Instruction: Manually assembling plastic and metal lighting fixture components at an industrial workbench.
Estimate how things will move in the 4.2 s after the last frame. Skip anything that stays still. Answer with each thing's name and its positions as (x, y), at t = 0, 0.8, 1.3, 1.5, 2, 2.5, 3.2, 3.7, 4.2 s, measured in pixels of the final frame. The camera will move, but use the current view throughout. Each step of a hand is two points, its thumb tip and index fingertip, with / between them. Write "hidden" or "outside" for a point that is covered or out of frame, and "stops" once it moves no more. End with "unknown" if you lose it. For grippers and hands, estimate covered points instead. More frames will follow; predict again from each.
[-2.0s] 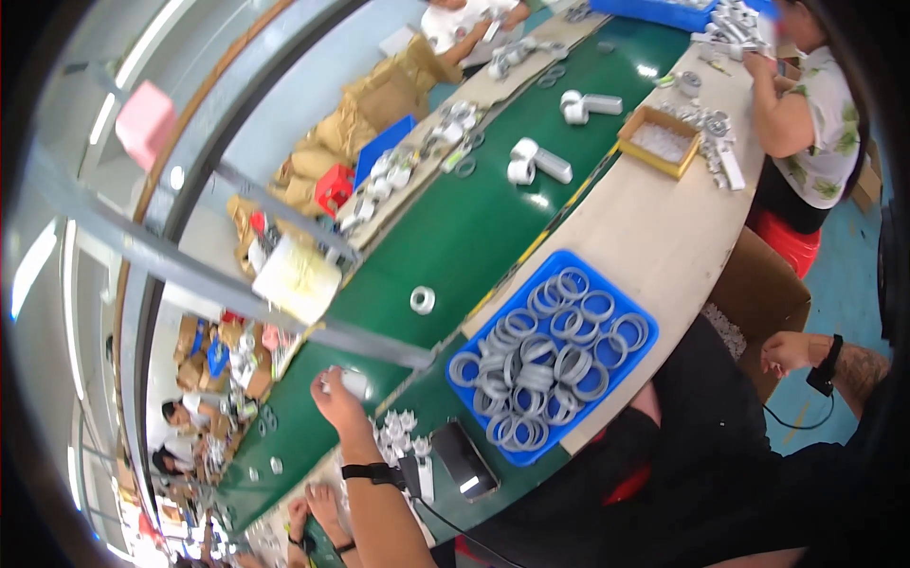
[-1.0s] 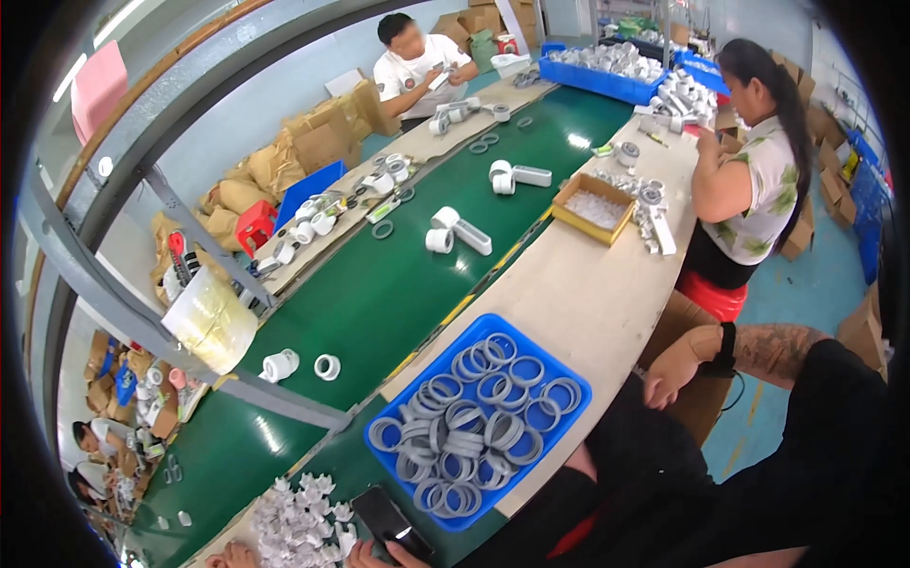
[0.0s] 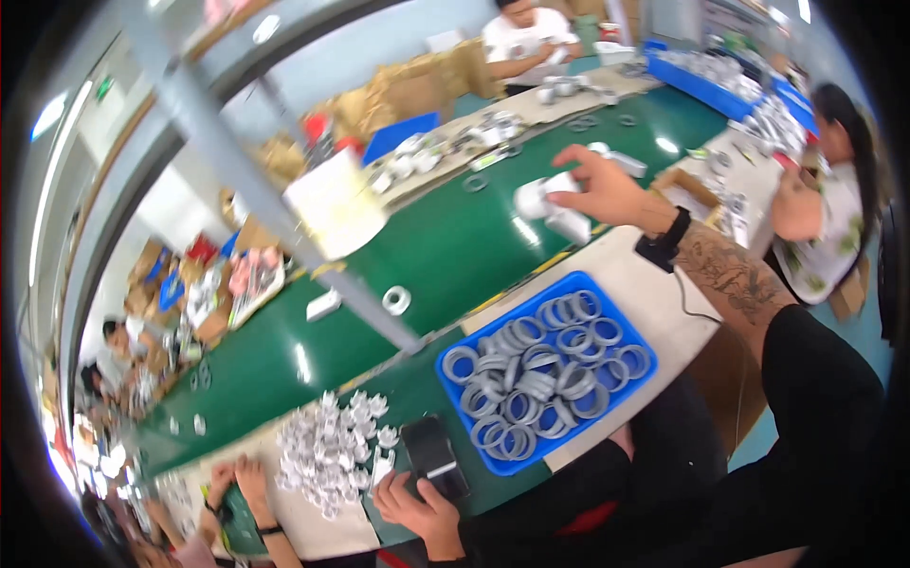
white plastic housing with handle: (557, 213) (562, 461) (553, 457) (543, 446) (543, 437) (468, 317) (521, 350) (384, 485) (382, 489)
white plastic collar ring: (562, 186) (631, 421) (616, 424) (604, 411) hidden hidden hidden (536, 264) (454, 242)
left hand: (428, 482)/(412, 482) (598, 459)/(534, 436) (601, 460)/(552, 428) (592, 446)/(540, 423) (597, 431)/(548, 416) (551, 348)/(524, 337) (558, 397)/(541, 377) (424, 488)/(403, 494) (434, 491)/(407, 498)
right hand: (562, 201)/(564, 170) (619, 387)/(578, 400) (597, 425)/(573, 395) (591, 416)/(559, 383) (551, 402)/(558, 396) (480, 354)/(515, 330) (551, 369)/(567, 362) (531, 245)/(534, 265) (509, 493)/(490, 481)

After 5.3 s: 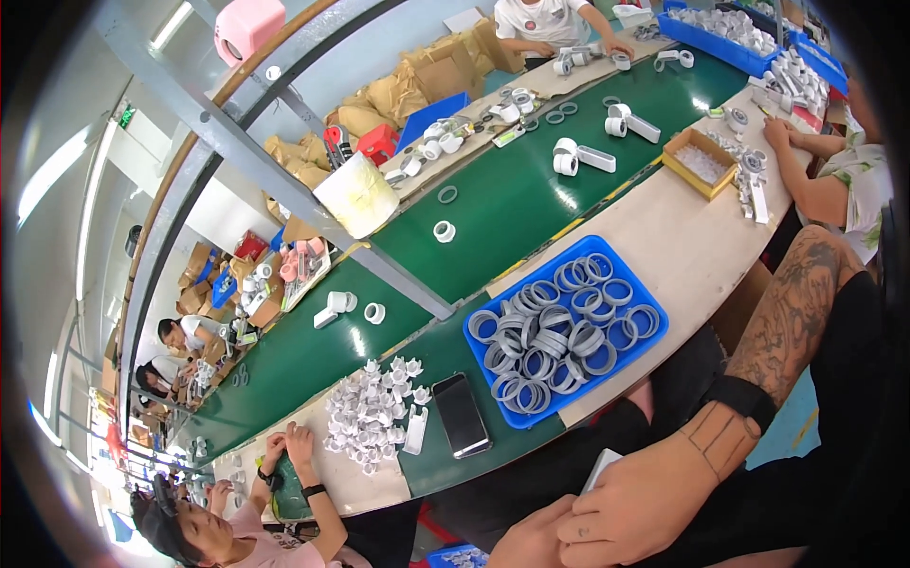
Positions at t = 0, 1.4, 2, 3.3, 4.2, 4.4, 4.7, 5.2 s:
white plastic housing with handle: (600, 474) (383, 326) stops
white plastic housing with handle: (587, 156) (587, 156) (587, 156) (574, 348) (518, 406) (520, 407) (527, 409) (531, 409)
white plastic collar ring: (564, 163) (564, 163) (564, 163) (583, 294) (535, 374) (539, 375) (541, 379) (545, 382)
left hand: (613, 555)/(618, 518) (448, 393)/(428, 387) (468, 419)/(451, 420) (546, 422)/(513, 385) (553, 403)/(508, 373) (560, 403)/(507, 367) (568, 403)/(520, 366) (570, 406)/(529, 375)
right hand: (610, 564)/(603, 548) (755, 379)/(754, 382) (589, 204)/(585, 204) (582, 275)/(565, 285) (565, 395)/(564, 370) (564, 393)/(545, 350) (567, 396)/(545, 353) (566, 400)/(548, 361)

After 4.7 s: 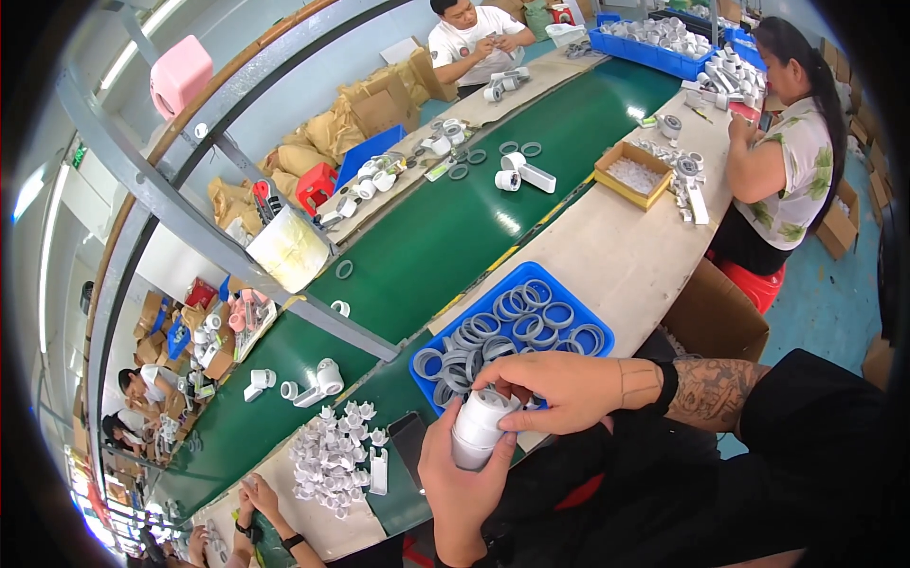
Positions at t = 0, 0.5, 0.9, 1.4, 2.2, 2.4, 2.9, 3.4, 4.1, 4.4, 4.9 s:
white plastic housing with handle: (471, 449) (476, 448) (442, 387) (440, 358) (439, 320) (438, 312) (454, 328) (427, 388) (361, 470) (376, 484) outside
white plastic collar ring: (483, 417) (487, 421) hidden hidden hidden hidden hidden hidden (375, 325) (338, 349) (338, 349)
left hand: (515, 435)/(463, 406) (519, 438)/(473, 413) (504, 399)/(464, 383) (494, 371)/(469, 352) (493, 353)/(455, 328) (481, 347)/(442, 322) (491, 365)/(460, 343) (452, 408)/(426, 391) (398, 471)/(377, 478) (442, 500)/(408, 502) outside
right hand: (511, 431)/(485, 392) (510, 436)/(489, 399) (443, 397)/(455, 379) (420, 364)/(456, 347) (443, 335)/(462, 335) (431, 335)/(452, 331) (447, 344)/(469, 355) (456, 342)/(466, 346) (399, 349)/(404, 336) (434, 531)/(413, 533) outside

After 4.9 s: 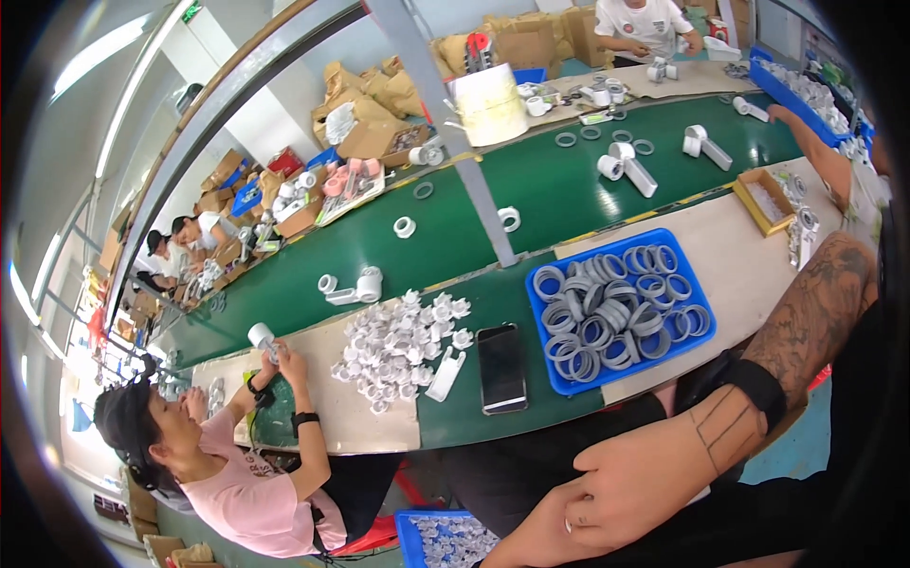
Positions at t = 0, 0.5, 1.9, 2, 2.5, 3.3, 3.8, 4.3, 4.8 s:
white plastic housing with handle: (580, 520) (617, 500) (453, 224) stops
white plastic housing with handle: (634, 169) (634, 169) (634, 169) (634, 169) (634, 169) (599, 191) (587, 379) (558, 386) (545, 384)
white plastic collar ring: (610, 168) (610, 168) (610, 168) (610, 168) (610, 168) (614, 179) (620, 355) (590, 345) (572, 353)
left hand: (627, 542)/(625, 508) (593, 553)/(599, 518) (490, 398)/(477, 390) (490, 394)/(477, 388) (498, 376)/(489, 377) (495, 378)/(487, 378) (662, 376)/(625, 342) (637, 387)/(579, 354) (617, 380)/(568, 343)
right hand: (600, 548)/(597, 533) (745, 446)/(737, 442) (768, 379)/(766, 372) (774, 368)/(773, 356) (614, 164)/(615, 159) (622, 181)/(614, 169) (681, 363)/(655, 333) (661, 352)/(642, 325) (642, 360)/(631, 322)

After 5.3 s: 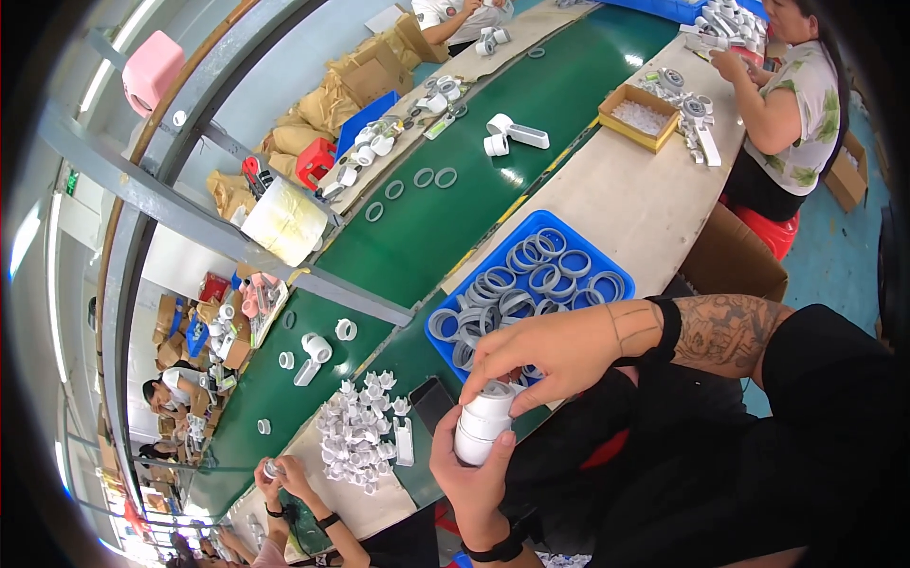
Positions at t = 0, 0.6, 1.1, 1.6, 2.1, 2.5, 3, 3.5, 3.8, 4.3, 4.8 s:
white plastic housing with handle: (473, 442) (486, 421) (497, 422) (447, 364) (413, 337) (403, 338) (485, 396) (373, 434) (336, 353) (352, 312) (343, 329)
white plastic collar ring: (488, 408) (490, 398) (486, 407) hidden hidden hidden hidden (630, 227) (627, 224) (633, 225) (625, 229)
left hand: (513, 433)/(467, 408) (527, 406)/(478, 386) (533, 416)/(496, 399) (515, 396)/(471, 380) (492, 351)/(466, 330) (484, 345)/(457, 330) (532, 432)/(506, 411) (399, 454)/(372, 429) (368, 364)/(343, 344) (372, 327)/(348, 316) (402, 413)/(380, 414)
right hand: (522, 416)/(474, 405) (503, 416)/(471, 388) (489, 413)/(477, 390) (456, 401)/(466, 386) (427, 359)/(448, 340) (425, 351)/(449, 343) (502, 432)/(521, 416) (628, 235)/(629, 225) (626, 230)/(632, 217) (625, 238)/(633, 223) (621, 241)/(628, 225)

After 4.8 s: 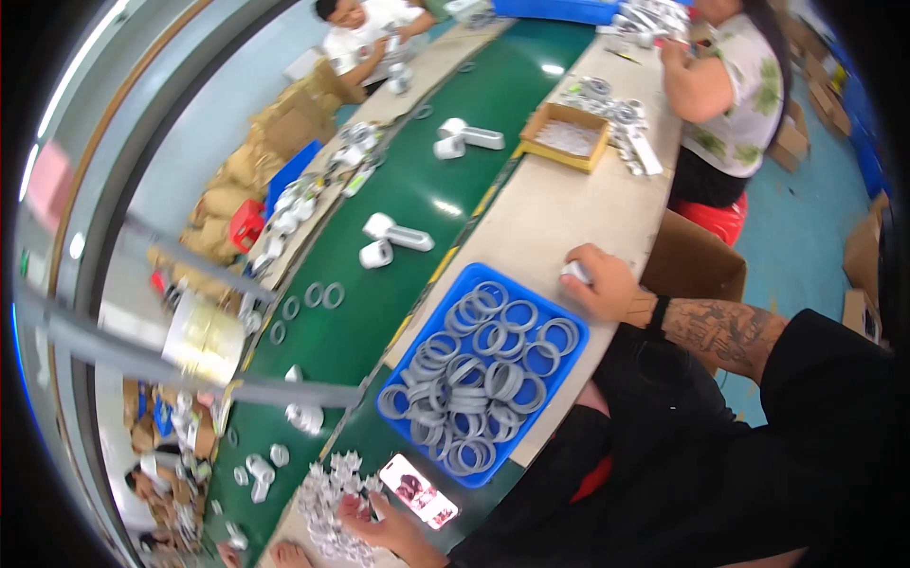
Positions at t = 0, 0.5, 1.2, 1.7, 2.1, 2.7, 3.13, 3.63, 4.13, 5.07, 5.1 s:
white plastic housing with handle: (301, 406) (301, 406) (295, 412) (305, 471) (405, 508) (630, 523) (664, 526) (696, 533) outside (300, 386) (300, 386)
white plastic collar ring: (574, 273) (667, 299) (702, 347) (396, 327) (336, 393) stops
left hand: (377, 497)/(355, 500) (407, 521)/(399, 526) (313, 412)/(292, 419) (305, 472)/(299, 475) (337, 529)/(312, 511) (340, 520)/(318, 500) (395, 553)/(367, 525) outside/(394, 562) outside (295, 416)/(280, 428) (290, 417)/(277, 430)
right hand: (572, 286)/(577, 265) (665, 269)/(681, 304) (702, 352)/(709, 346) (393, 341)/(400, 315) (488, 272)/(441, 246) outside outside outside (604, 222)/(604, 217) (611, 266)/(615, 258) (611, 266)/(615, 257)

